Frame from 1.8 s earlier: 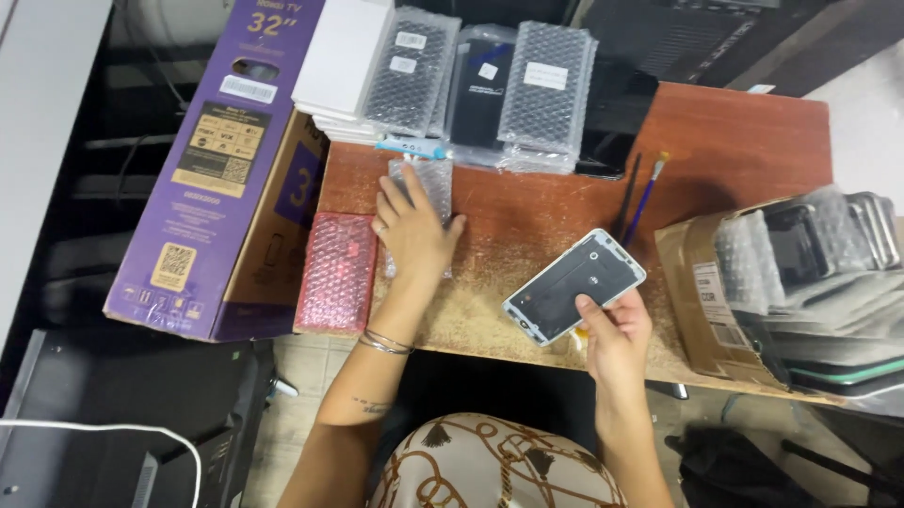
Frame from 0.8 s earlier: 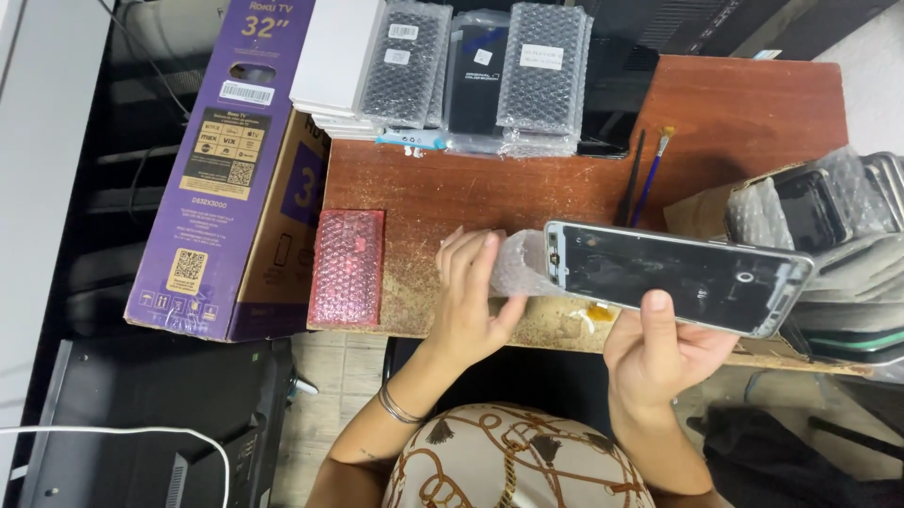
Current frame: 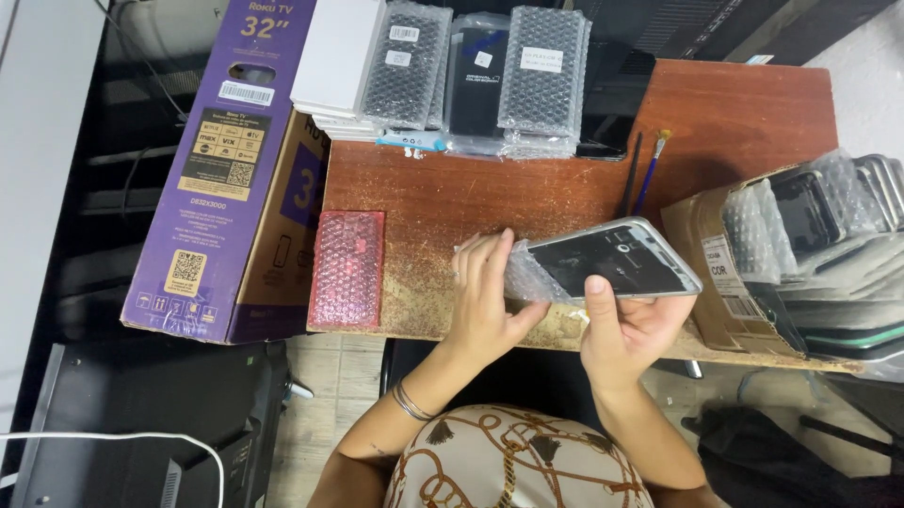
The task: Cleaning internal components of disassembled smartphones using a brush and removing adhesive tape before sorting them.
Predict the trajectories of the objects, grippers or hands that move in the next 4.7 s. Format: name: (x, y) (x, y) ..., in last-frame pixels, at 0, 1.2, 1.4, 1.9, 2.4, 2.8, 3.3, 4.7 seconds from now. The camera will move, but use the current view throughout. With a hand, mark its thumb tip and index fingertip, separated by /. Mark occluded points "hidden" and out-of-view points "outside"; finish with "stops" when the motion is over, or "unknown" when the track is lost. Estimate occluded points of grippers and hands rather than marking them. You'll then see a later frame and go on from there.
white-edged phone frame: (605, 264) (529, 269) (532, 273) (547, 280) (541, 291) (530, 287) hidden hidden
clear bubble sleeve with text label: (517, 271) (531, 269) (533, 273) (547, 280) (541, 291) (531, 285) (458, 277) (429, 256)
pink bubble-wrap pouch: (347, 270) (347, 270) (347, 270) (347, 270) (347, 270) (347, 270) (347, 270) (330, 279)
left hand: (547, 294)/(508, 231) (554, 294)/(482, 228) (551, 293)/(482, 231) (530, 289)/(515, 257) (524, 285)/(519, 272) (507, 297)/(507, 279) (439, 288)/(435, 271) (286, 304)/(285, 275)
right hand: (604, 269)/(670, 253) (523, 293)/(567, 253) (527, 293)/(578, 251) (552, 288)/(586, 260) (562, 296)/(588, 268) (576, 259)/(595, 249) (462, 288)/(469, 255) (436, 262)/(444, 233)

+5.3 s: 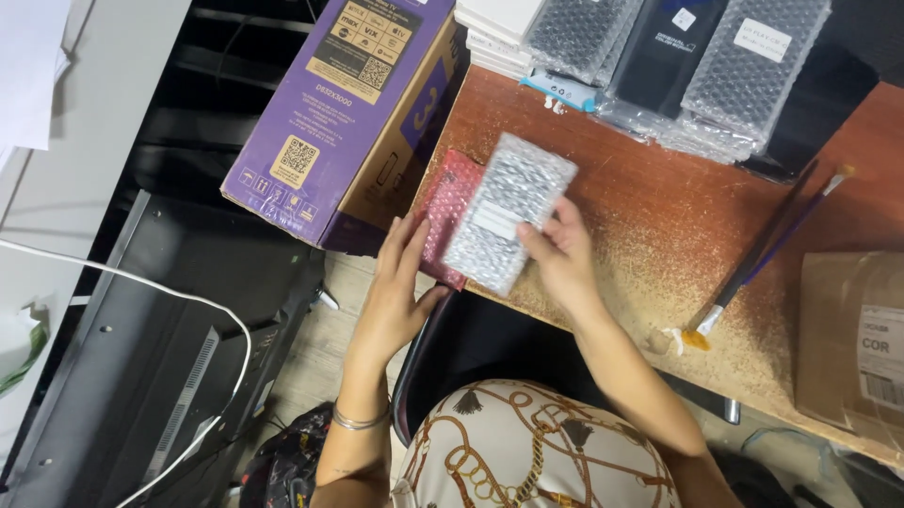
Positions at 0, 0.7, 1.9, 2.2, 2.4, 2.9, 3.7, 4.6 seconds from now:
clear bubble sleeve with text label: (508, 213) (460, 214) (454, 205) stops
pink bubble-wrap pouch: (445, 209) hidden (485, 224) stops
left hand: (449, 286)/(431, 220) (444, 276)/(438, 238) (481, 292)/(482, 220) (482, 292)/(482, 219) (480, 293)/(481, 221) (481, 292)/(482, 221) (480, 294)/(481, 222) (640, 297)/(648, 226)
right hand: (522, 225)/(540, 191) (479, 233)/(505, 210) outside outside outside outside outside outside

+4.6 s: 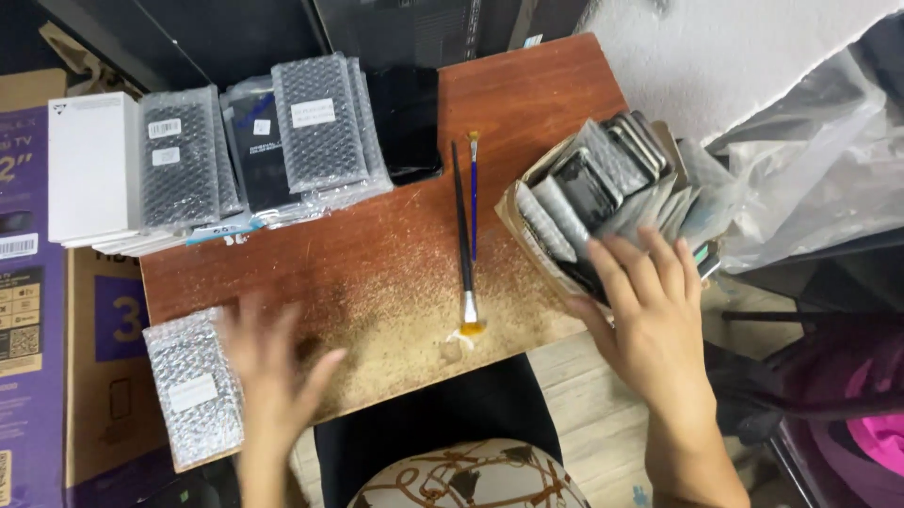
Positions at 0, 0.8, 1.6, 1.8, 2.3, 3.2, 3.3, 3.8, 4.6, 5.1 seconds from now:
left hand: (344, 359)/(299, 308) (639, 230)/(636, 216) (626, 223)/(626, 196) (618, 207)/(631, 193) (607, 227)/(632, 196) (581, 220)/(613, 189) (580, 221)/(613, 188) (642, 264)/(666, 211) (654, 239)/(657, 250) (652, 260)/(645, 271)
right hand: (568, 295)/(591, 243) (643, 290)/(665, 266) (642, 271)/(657, 272) (638, 278)/(655, 274) (631, 284)/(658, 283) (656, 244)/(637, 238) (656, 243)/(636, 238) (663, 291)/(677, 295) (682, 263)/(671, 255) (670, 268)/(665, 249)

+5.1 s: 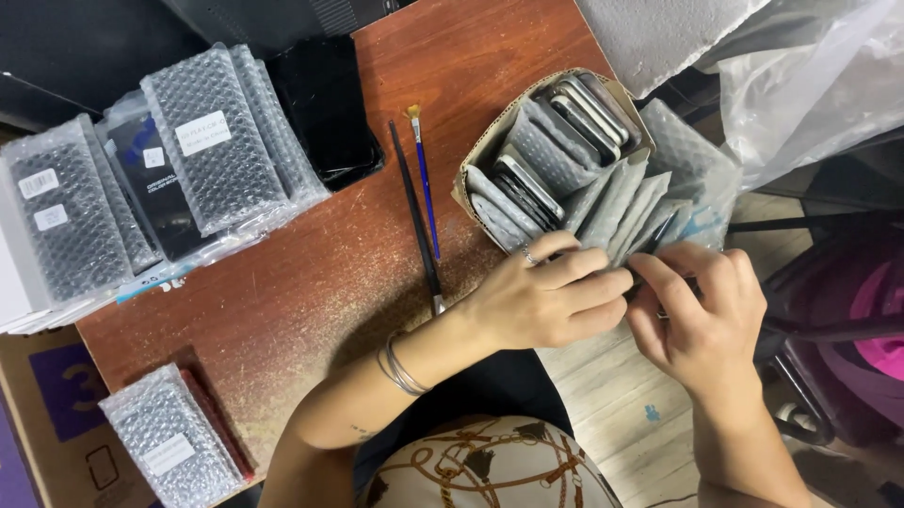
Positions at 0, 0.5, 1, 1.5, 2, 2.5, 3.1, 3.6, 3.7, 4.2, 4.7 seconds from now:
black phone chassis: hidden hidden hidden hidden hidden hidden (589, 284) (360, 353) (326, 364) (245, 410) (204, 430)
clear bubble sleeve with barcode: hidden hidden hidden hidden hidden hidden (638, 291) (414, 335) (400, 340) (446, 312) (462, 301)
left hand: (618, 291)/(613, 299) (665, 278)/(606, 257) (612, 249)/(601, 252) (603, 251)/(607, 256) (613, 259)/(593, 247) (593, 274)/(591, 250) (535, 311)/(534, 272) (266, 391)/(265, 378) (230, 408)/(235, 387) (174, 451)/(178, 430) (113, 493)/(129, 469)
right hand: (646, 279)/(638, 257) (657, 282)/(657, 287) (657, 282)/(641, 280) (642, 287)/(630, 280) (650, 295)/(642, 288) (630, 284)/(632, 284) (655, 318)/(744, 278) (539, 323)/(546, 311) (526, 315)/(533, 308) (524, 323)/(526, 331) (541, 322)/(540, 329)

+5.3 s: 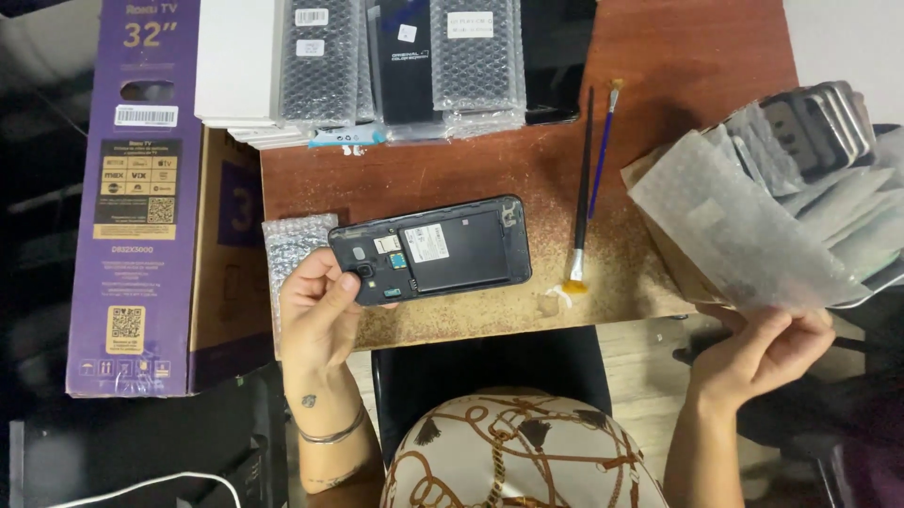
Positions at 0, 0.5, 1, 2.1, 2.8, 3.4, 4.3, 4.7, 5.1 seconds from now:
black phone chassis: (431, 251) (451, 252) (446, 268) (525, 267) (502, 274) (499, 295) (470, 293) (469, 287) (486, 289)
clear bubble sleeve with barcode: (742, 229) (737, 185) (719, 161) (628, 243) stops
black-handled brush: (583, 190) (583, 190) (583, 190) (583, 190) (583, 190) (583, 190) (583, 190) (646, 210) (631, 323)
cardboard box of phone parts: (784, 195) (789, 164) (811, 126) (707, 166) stops
left hand: (352, 277)/(361, 261) (380, 274)/(387, 262) (378, 293)/(384, 285) (468, 244)/(523, 214) (442, 249)/(525, 231) (446, 259)/(523, 248) (405, 263)/(498, 251) (407, 260)/(503, 256) (428, 270)/(520, 261)
right hand: (786, 311)/(781, 309) (799, 255)/(785, 257) (763, 240)/(763, 234) (579, 301)/(572, 309) (507, 307)/(517, 284) (490, 276)/(512, 239) (589, 182)/(601, 187) (602, 235)/(601, 239) (590, 303)/(614, 297)

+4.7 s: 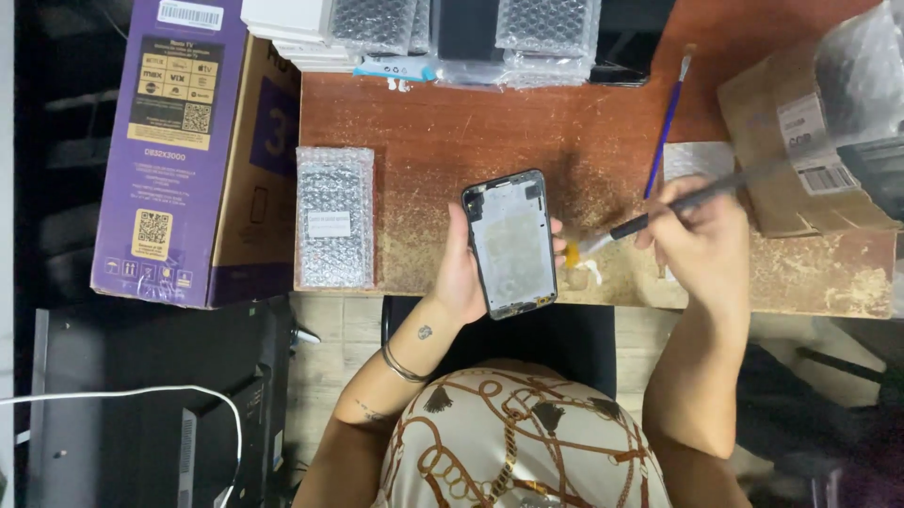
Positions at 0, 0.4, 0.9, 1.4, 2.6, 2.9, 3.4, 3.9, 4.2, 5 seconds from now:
black phone chassis: (510, 244) (528, 248) (537, 257) (541, 249) (486, 205) (483, 208) (478, 211) (505, 214) (517, 230) (534, 241)
black-handled brush: (720, 186) (700, 299) (689, 321) (662, 324) (652, 386) (635, 384) (634, 382) (644, 377) (654, 393) (686, 373)
left hand: (450, 205)/(551, 216) (471, 219)/(568, 224) (483, 220)/(575, 231) (490, 216)/(570, 220) (410, 205)/(511, 163) (407, 218)/(513, 169) (398, 225)/(502, 162) (437, 219)/(534, 177) (450, 221)/(562, 206) (477, 240)/(572, 210)
right hand: (661, 210)/(659, 214) (651, 273)/(677, 272) (628, 284)/(653, 287) (612, 296)/(634, 300) (595, 337)/(575, 325) (598, 342)/(578, 323) (604, 355)/(575, 338) (592, 340)/(566, 338) (592, 339)/(568, 337) (662, 349)/(627, 320)

